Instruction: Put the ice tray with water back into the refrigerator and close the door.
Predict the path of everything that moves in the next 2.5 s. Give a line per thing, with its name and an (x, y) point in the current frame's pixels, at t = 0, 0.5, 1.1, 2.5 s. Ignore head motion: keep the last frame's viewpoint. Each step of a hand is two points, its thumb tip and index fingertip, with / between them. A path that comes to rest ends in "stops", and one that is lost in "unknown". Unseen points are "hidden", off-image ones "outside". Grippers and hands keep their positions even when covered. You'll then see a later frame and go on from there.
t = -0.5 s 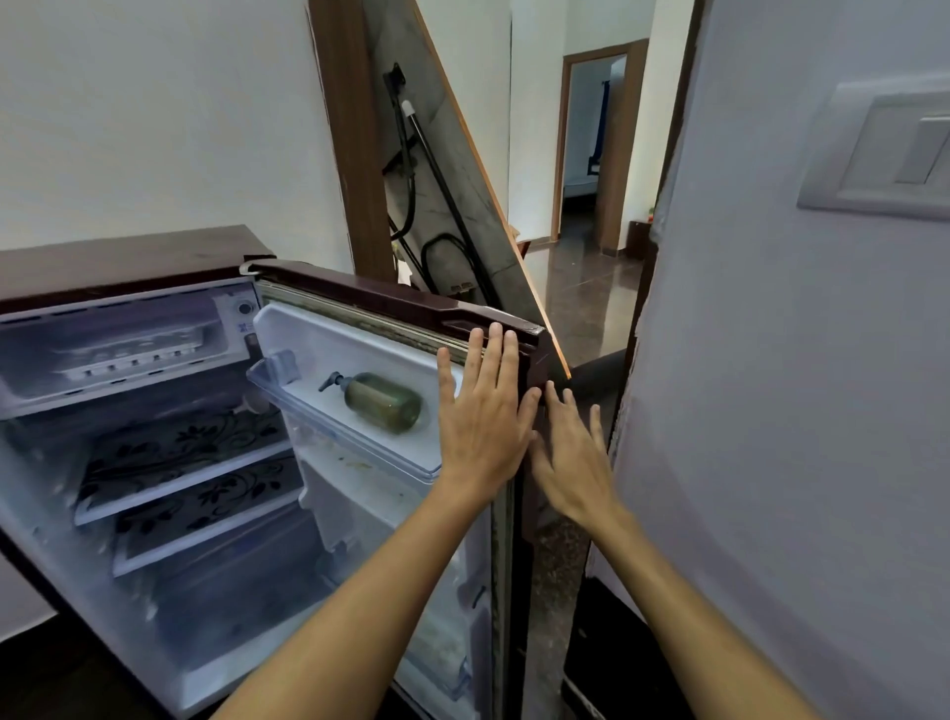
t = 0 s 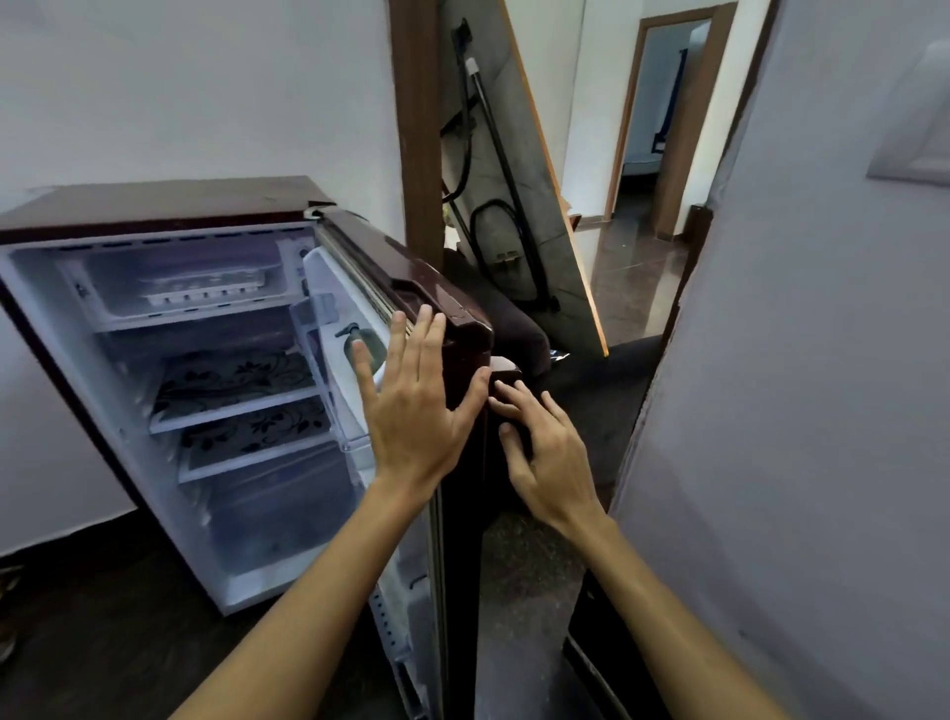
maroon refrigerator door: (416, 460) (287, 483) (142, 447) (136, 337)
left hand: (474, 363)/(427, 317) (287, 395)/(218, 351) (36, 488)/outside (21, 383)/outside
right hand: (505, 422)/(497, 380) (362, 442)/(375, 394) (115, 475)/(129, 412) (29, 360)/outside

